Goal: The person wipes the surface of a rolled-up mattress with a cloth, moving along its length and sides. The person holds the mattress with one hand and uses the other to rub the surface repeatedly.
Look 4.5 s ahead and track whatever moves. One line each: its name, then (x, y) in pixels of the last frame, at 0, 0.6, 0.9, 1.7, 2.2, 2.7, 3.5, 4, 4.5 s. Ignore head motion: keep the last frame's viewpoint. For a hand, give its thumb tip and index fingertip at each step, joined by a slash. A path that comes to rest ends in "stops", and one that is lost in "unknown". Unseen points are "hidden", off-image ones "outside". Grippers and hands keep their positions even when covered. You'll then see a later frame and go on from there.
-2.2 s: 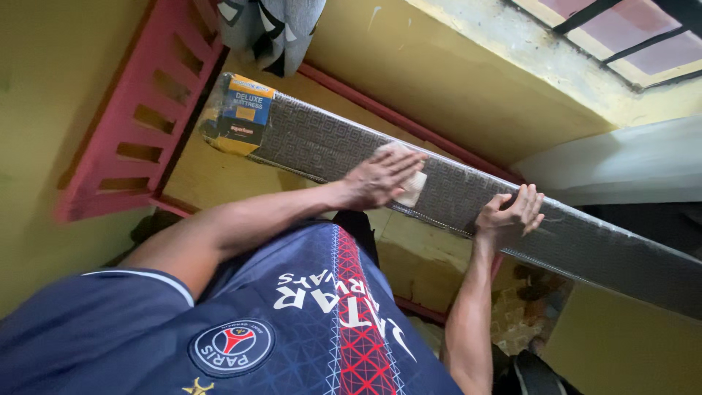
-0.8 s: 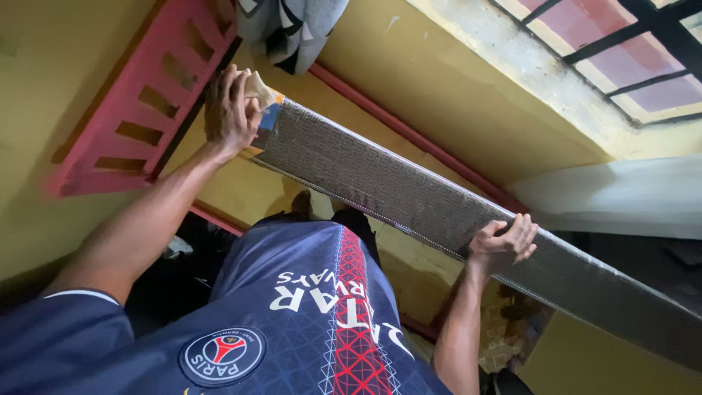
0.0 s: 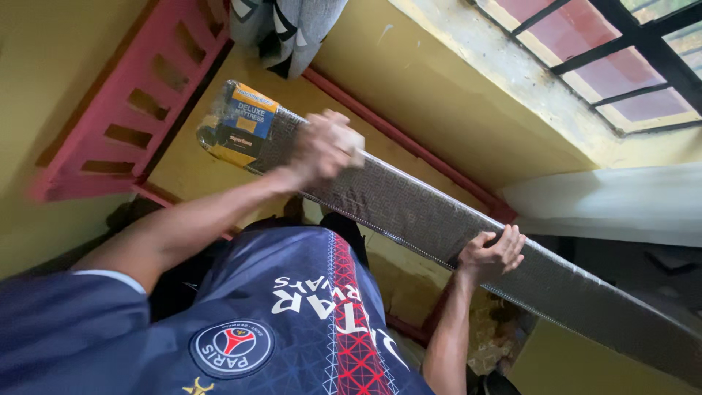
small beige cloth: (344, 144) (376, 165) (379, 177) (406, 223) (244, 111) (400, 195) (401, 209) (259, 90) (390, 185)
left hand: (348, 157)/(341, 159) (376, 183)/(382, 152) (376, 196)/(387, 166) (399, 237)/(422, 219) (248, 120)/(238, 91) (390, 207)/(415, 186) (390, 204)/(409, 184) (259, 98)/(250, 74) (383, 199)/(406, 179)

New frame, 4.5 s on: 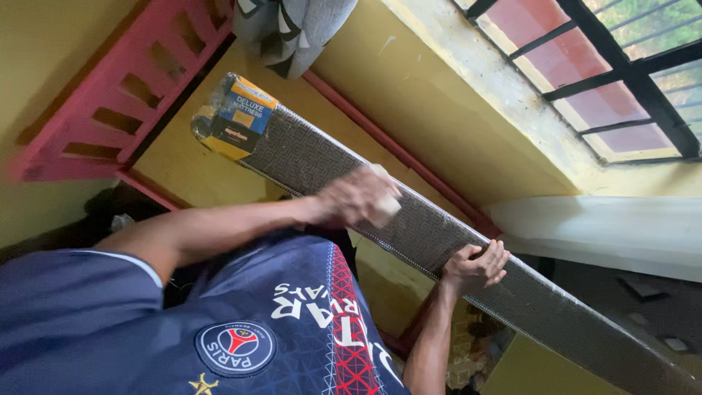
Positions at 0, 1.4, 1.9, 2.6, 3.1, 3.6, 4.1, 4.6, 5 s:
small beige cloth: (380, 194) (331, 144) (269, 113) (399, 206) (254, 84) (376, 191) (272, 105) (326, 155) (270, 111)
left hand: (371, 208)/(395, 189) (332, 156)/(336, 125) (271, 124)/(266, 91) (385, 213)/(406, 193) (257, 92)/(252, 69) (367, 199)/(385, 181) (277, 121)/(269, 91) (317, 161)/(330, 140) (273, 124)/(264, 95)
right hand: (479, 249)/(494, 241) (481, 242)/(496, 234) (482, 238)/(498, 229) (484, 234)/(498, 224) stops

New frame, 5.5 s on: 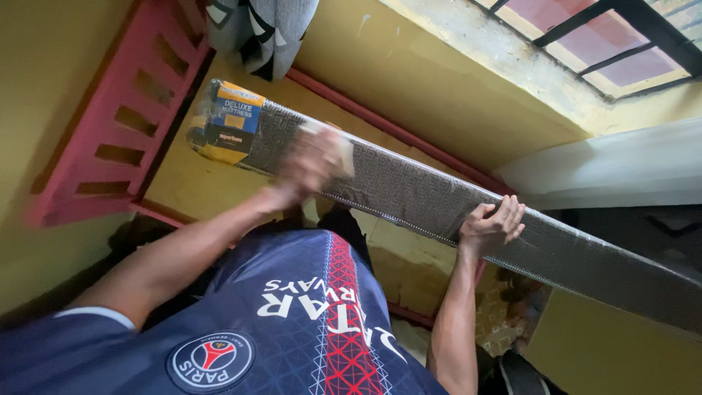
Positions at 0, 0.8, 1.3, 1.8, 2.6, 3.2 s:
small beige cloth: (332, 150) (335, 166) (225, 112) (360, 173) (286, 115) (412, 185)
left hand: (337, 172)/(348, 146) (327, 177)/(334, 148) (232, 130)/(213, 102) (354, 195)/(365, 166) (291, 130)/(296, 115) (404, 223)/(430, 180)
right hand: (491, 208)/(506, 197) (490, 211)/(507, 199) (488, 211)/(505, 199) (489, 210)/(504, 200) (486, 212)/(502, 201) (402, 200)/(412, 184)

